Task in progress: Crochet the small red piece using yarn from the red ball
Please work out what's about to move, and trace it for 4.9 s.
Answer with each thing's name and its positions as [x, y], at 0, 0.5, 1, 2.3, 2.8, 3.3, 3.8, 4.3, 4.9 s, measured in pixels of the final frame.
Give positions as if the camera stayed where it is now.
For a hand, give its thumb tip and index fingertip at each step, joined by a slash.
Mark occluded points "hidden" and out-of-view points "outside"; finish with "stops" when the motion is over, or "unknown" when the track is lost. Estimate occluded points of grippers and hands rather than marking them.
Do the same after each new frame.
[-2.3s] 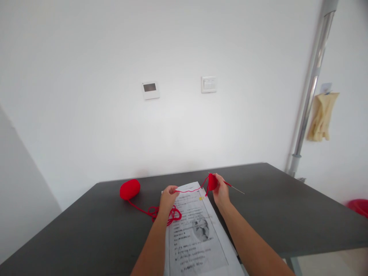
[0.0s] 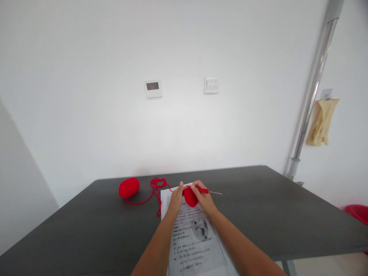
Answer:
small red crochet piece: [190, 197] [188, 199] [187, 197] [186, 198] [184, 197] [184, 197] [185, 196] [185, 202] [185, 204]
red-handled crochet hook: [204, 191] [202, 195] [200, 197] [195, 200] [197, 199] [198, 197] [198, 198] [200, 194] [197, 188]
right hand: [192, 185]/[193, 191] [191, 189]/[191, 193] [191, 190]/[189, 192] [189, 192]/[185, 191] [189, 192]/[185, 192] [190, 192]/[187, 192] [190, 191]/[186, 191] [187, 193]/[187, 191] [184, 200]/[185, 193]

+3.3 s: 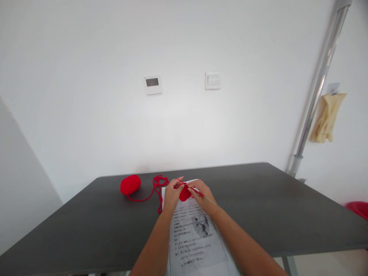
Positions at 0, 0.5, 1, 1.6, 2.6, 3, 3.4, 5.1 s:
small red crochet piece: [185, 194] [186, 193] [186, 199] [186, 201] [202, 193] [197, 200] [193, 203] [197, 195]
red-handled crochet hook: [199, 194] [199, 195] [201, 191] [198, 185] [211, 181] [205, 185] [202, 188] [210, 186]
left hand: [183, 185]/[184, 183] [184, 182]/[185, 178] [183, 182]/[186, 183] [184, 182]/[185, 183] [175, 181]/[174, 177] [173, 176]/[183, 176] [180, 179]/[181, 174] unknown
right hand: [191, 189]/[188, 189] [190, 189]/[187, 188] [187, 190]/[187, 188] [185, 197]/[185, 190] [200, 186]/[200, 186] [194, 192]/[194, 191] [191, 195]/[190, 194] [198, 185]/[197, 188]

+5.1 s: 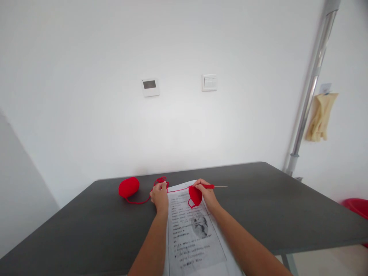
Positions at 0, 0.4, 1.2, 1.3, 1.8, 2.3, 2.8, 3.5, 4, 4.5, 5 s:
small red crochet piece: [195, 195] [193, 202] [192, 199] [194, 196] [187, 197] [183, 197] [182, 199] [183, 196] [183, 198] [183, 196] [181, 201]
red-handled crochet hook: [209, 186] [204, 188] [205, 188] [207, 187] [202, 192] [199, 197] [194, 202] [199, 190] [204, 186] [203, 184] [201, 183]
right hand: [197, 186]/[196, 189] [193, 192]/[192, 194] [193, 189]/[192, 191] [195, 187]/[194, 188] [191, 188]/[192, 190] [189, 191]/[185, 190] [186, 193]/[180, 191] [190, 187]/[188, 190] [192, 187]/[192, 189] [193, 184]/[194, 184] [191, 185]/[190, 186]

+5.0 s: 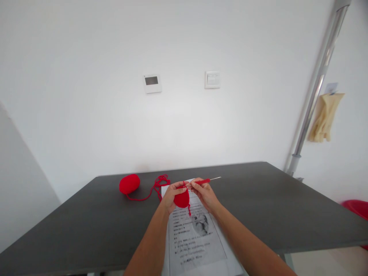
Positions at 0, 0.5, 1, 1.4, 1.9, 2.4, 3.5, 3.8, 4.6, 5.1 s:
red-handled crochet hook: [202, 182] [205, 188] [202, 196] [201, 196] [204, 187] [204, 186] [211, 185] [211, 184] [210, 192] [212, 192]
left hand: [187, 189]/[187, 183] [187, 188]/[187, 182] [186, 187]/[187, 182] [185, 186]/[187, 180] [184, 189]/[187, 182] [181, 189]/[187, 182] [186, 195]/[191, 190] [188, 190]/[188, 187] [184, 192]/[185, 188] [185, 198]/[186, 193]
right hand: [193, 183]/[191, 184] [193, 185]/[192, 191] [190, 191]/[187, 192] [190, 191]/[185, 190] [193, 184]/[191, 188] [194, 183]/[192, 187] [198, 185]/[199, 191] [199, 181]/[199, 187] [196, 192]/[195, 194] [198, 194]/[197, 199]

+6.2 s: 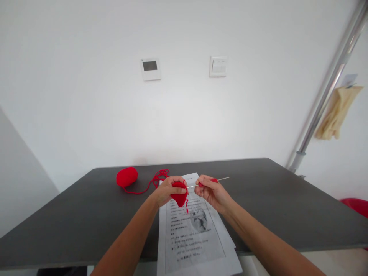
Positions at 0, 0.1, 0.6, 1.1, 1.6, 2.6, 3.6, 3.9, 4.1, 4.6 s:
small red crochet piece: [179, 195] [178, 192] [180, 188] [183, 190] [186, 189] [186, 196] [187, 195] [186, 198] [185, 201] [179, 202]
red-handled crochet hook: [208, 182] [205, 182] [204, 183] [206, 194] [207, 189] [208, 186] [200, 199] [195, 204] [201, 201] [204, 198]
left hand: [186, 191]/[185, 187] [186, 187]/[183, 183] [186, 181]/[185, 177] [190, 182]/[190, 180] [191, 182]/[190, 176] [187, 191]/[189, 177] [187, 186]/[185, 174] [190, 185]/[188, 175] [189, 189]/[189, 179] [185, 192]/[189, 182]
right hand: [199, 178]/[198, 184] [197, 176]/[197, 180] [195, 173]/[196, 177] [196, 187]/[191, 187] [196, 184]/[192, 183] [195, 184]/[194, 185] [190, 190]/[188, 191] [188, 191]/[185, 192] [190, 191]/[187, 190] [190, 194]/[188, 194]

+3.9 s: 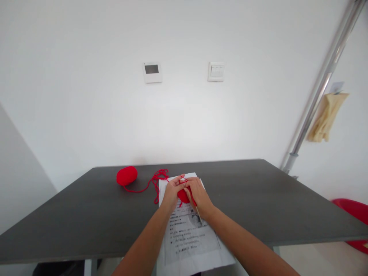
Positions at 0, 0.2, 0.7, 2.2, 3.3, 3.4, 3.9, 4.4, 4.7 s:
small red crochet piece: [184, 195] [184, 198] [178, 199] [172, 198] [180, 199] stops
red-handled crochet hook: [193, 201] [199, 198] [201, 195] [204, 190] [202, 195] [203, 193] [204, 190] [205, 188] [206, 185]
left hand: [188, 183]/[186, 174] [188, 187]/[188, 178] [184, 190]/[187, 180] [179, 191]/[186, 185] [187, 192]/[188, 180] [187, 192]/[188, 180] [186, 189]/[186, 179] stops
right hand: [187, 189]/[183, 189] [188, 189]/[186, 188] [189, 191]/[186, 191] [191, 189]/[190, 191] [190, 192]/[187, 191] [191, 190]/[188, 190] [191, 187]/[190, 188] [192, 187]/[191, 187] [194, 185]/[192, 186]

